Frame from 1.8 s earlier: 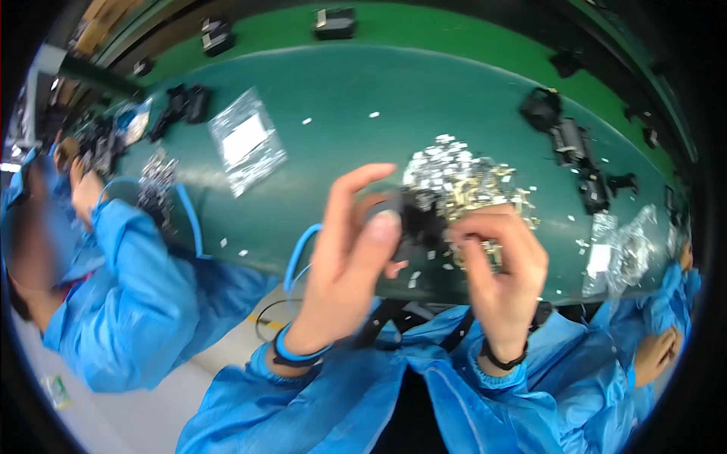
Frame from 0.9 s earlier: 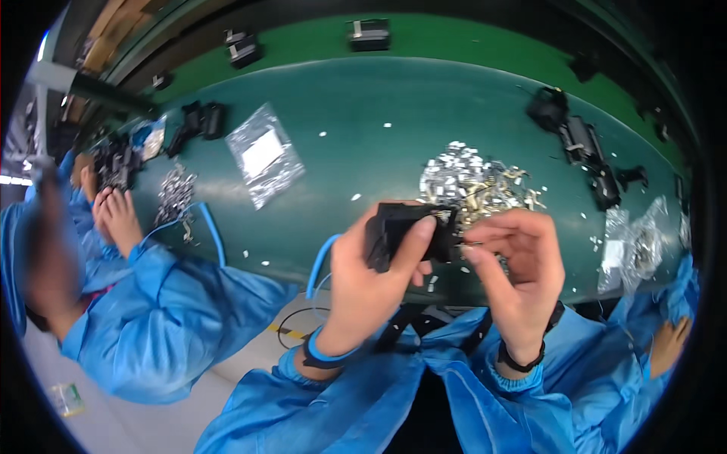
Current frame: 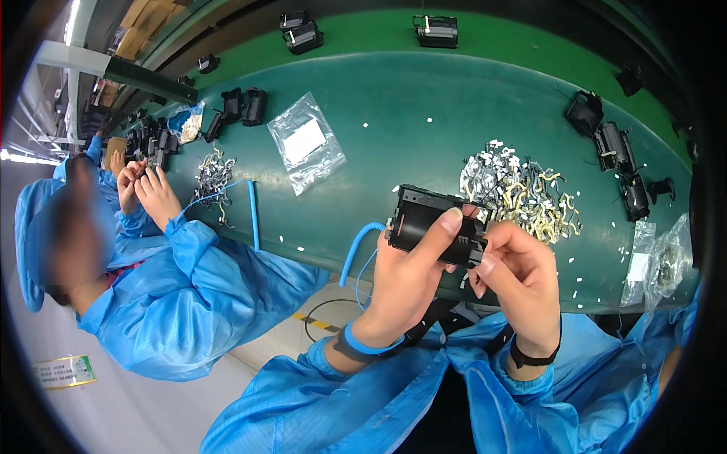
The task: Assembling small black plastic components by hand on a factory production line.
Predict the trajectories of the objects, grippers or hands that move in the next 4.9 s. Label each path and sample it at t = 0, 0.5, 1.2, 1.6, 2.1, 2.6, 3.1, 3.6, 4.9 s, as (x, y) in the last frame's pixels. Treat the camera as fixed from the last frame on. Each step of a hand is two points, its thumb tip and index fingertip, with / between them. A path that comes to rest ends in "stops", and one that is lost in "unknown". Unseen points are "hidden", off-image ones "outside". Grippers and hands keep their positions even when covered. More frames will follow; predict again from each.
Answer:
black plastic housing: (437, 228) (449, 230) (519, 231) (487, 258) (483, 269) (491, 266) (488, 257) (482, 256) (496, 261)
left hand: (449, 216)/(451, 198) (460, 221)/(465, 202) (517, 280)/(491, 192) (490, 265)/(486, 223) (501, 282)/(498, 236) (501, 292)/(505, 241) (499, 282)/(504, 232) (488, 281)/(490, 236) (488, 291)/(494, 250)
right hand: (477, 259)/(479, 251) (486, 257)/(488, 264) (555, 227)/(560, 209) (508, 248)/(523, 225) (502, 268)/(520, 255) (508, 276)/(519, 256) (510, 272)/(522, 249) (504, 277)/(513, 253) (508, 281)/(510, 258)

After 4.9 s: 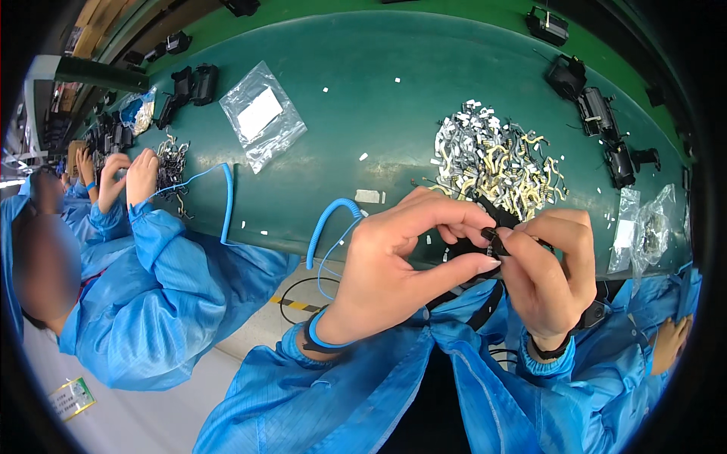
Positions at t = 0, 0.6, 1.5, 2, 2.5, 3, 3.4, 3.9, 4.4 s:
black plastic housing: (486, 233) (491, 247) (487, 213) (459, 185) (468, 195) (449, 184) (451, 188) (465, 200) (518, 203)
short yellow and black wire: hidden hidden (520, 234) (507, 224) (495, 215) hidden hidden hidden hidden
left hand: (480, 267)/(484, 221) (473, 263)/(479, 241) (463, 250)/(464, 238) (456, 253)/(467, 230) (459, 249)/(465, 232) (448, 252)/(464, 232) (455, 243)/(458, 229) (450, 240)/(455, 223) (484, 257)/(493, 213)
right hand: (499, 254)/(504, 230) (494, 265)/(500, 256) (502, 267)/(560, 228) (490, 239)/(502, 224) (485, 243)/(498, 233) (485, 234)/(494, 224) (487, 229)/(497, 212) (489, 249)/(491, 225) (531, 203)/(532, 172)

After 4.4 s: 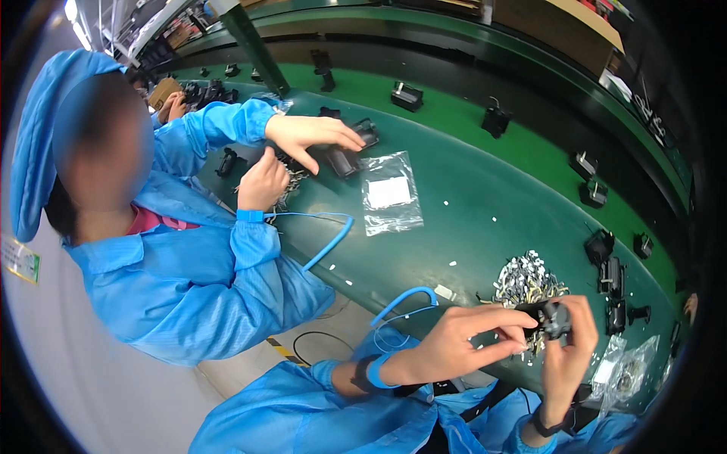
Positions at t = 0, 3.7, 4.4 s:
black plastic housing: (543, 321) (597, 162) (597, 162)
left hand: (516, 347)/(530, 322) (287, 357)/(305, 343) (488, 328)/(493, 305)
right hand: (547, 326)/(554, 306) (515, 320)/(521, 315) (505, 315)/(507, 316)

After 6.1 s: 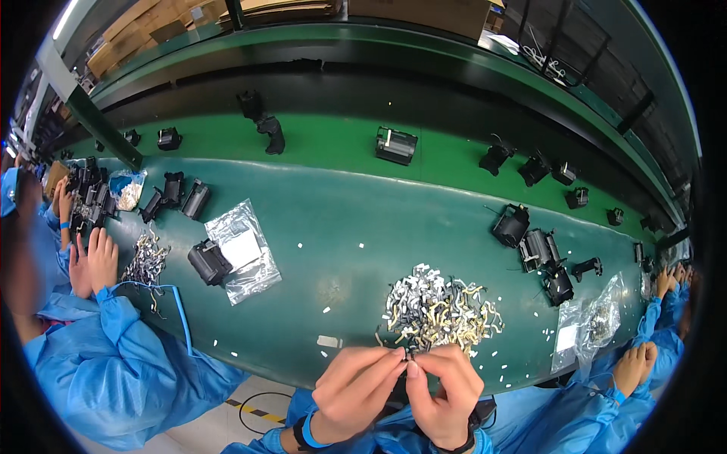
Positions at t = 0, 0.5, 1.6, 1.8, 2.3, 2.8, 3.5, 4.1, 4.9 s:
black plastic housing: (209, 262) (209, 262) (199, 267) (210, 280) (346, 343) (374, 351) (371, 366) (374, 366) (377, 358)
short yellow and black wire: (409, 354) (419, 349) (406, 366) (407, 369) (413, 400) (397, 379) (436, 394) (422, 378) (419, 353)
left hand: (395, 361)/(395, 349) (392, 356)/(395, 335) (220, 285)/(186, 237) (216, 284)/(214, 248) (304, 326)/(350, 306) (339, 351)/(381, 323) (326, 388)/(376, 321) (348, 386)/(376, 325) (363, 380)/(354, 312)
right hand: (412, 362)/(417, 361) (427, 356)/(428, 354) (414, 365)/(421, 365) (413, 368)/(417, 363) (436, 397)/(445, 385) (416, 376)/(424, 368) (439, 397)/(455, 385) (425, 382)/(434, 374) (428, 356)/(437, 352)

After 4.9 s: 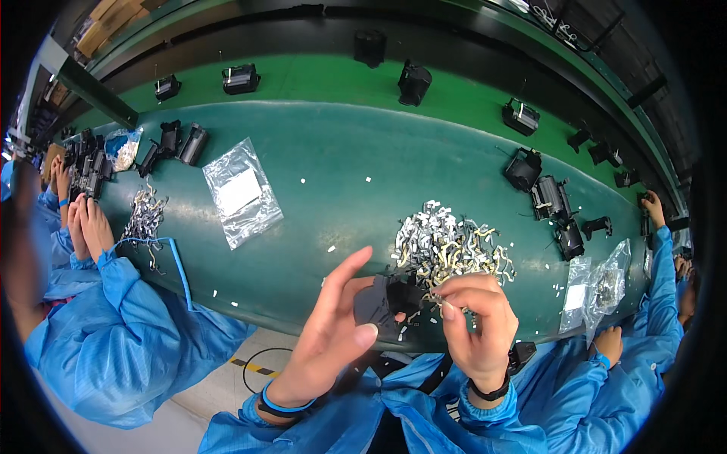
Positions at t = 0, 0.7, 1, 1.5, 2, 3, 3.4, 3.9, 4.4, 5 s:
black plastic housing: (389, 303) (385, 299) (387, 297) (379, 294) (372, 282) (369, 297) (380, 311) (388, 319) (386, 338) (391, 335)
short yellow and black wire: (433, 299) (423, 320) (419, 326) (420, 317) (414, 298) (407, 315) hidden hidden hidden hidden
left hand: (374, 328)/(363, 252) (358, 314)/(373, 263) (354, 311)/(375, 269) (346, 305)/(369, 269) (332, 293)/(360, 260) (369, 291)/(351, 272) (392, 331)/(332, 283) (381, 328)/(382, 316) (384, 328)/(385, 309) (381, 332)/(390, 312)
right hand: (442, 303)/(453, 298) (431, 328)/(436, 320) (430, 333)/(433, 322) (433, 328)/(432, 315) (416, 306)/(424, 294) (395, 318)/(402, 295) (404, 318)/(414, 301) (405, 328)/(409, 316) (402, 336)/(407, 321) (406, 337)/(408, 325)

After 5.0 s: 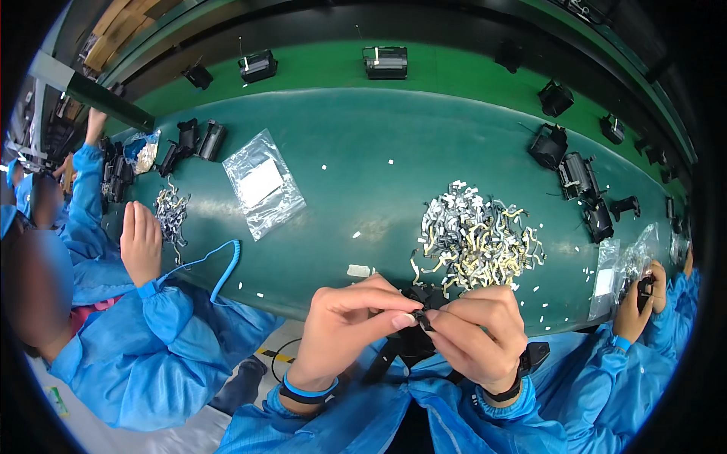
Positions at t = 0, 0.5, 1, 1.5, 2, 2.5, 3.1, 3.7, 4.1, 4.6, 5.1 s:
black plastic housing: (416, 323) (420, 326) (422, 322) (405, 285) (403, 283) (393, 277) (398, 271) (406, 273) (404, 265) (418, 203) (471, 57)
short yellow and black wire: hidden hidden hidden (436, 303) (431, 298) (427, 293) (424, 278) hidden hidden hidden hidden
left hand: (406, 321)/(415, 300) (409, 330)/(416, 314) (414, 325)/(417, 314) (401, 328)/(399, 318) (393, 330)/(401, 317) (395, 325)/(403, 315) (400, 313)/(404, 305) (409, 311)/(410, 304) (401, 297)/(397, 290) (403, 222)/(405, 210) (469, 46)/(472, 46)
right hand: (431, 325)/(432, 314) (428, 334)/(431, 327) (429, 332)/(431, 323) (435, 327)/(450, 310) (431, 324)/(429, 313) (425, 316)/(432, 303) (426, 309)/(433, 297) (432, 306)/(435, 295) (437, 302)/(427, 288) (459, 293)/(465, 271) (429, 359)/(429, 347)

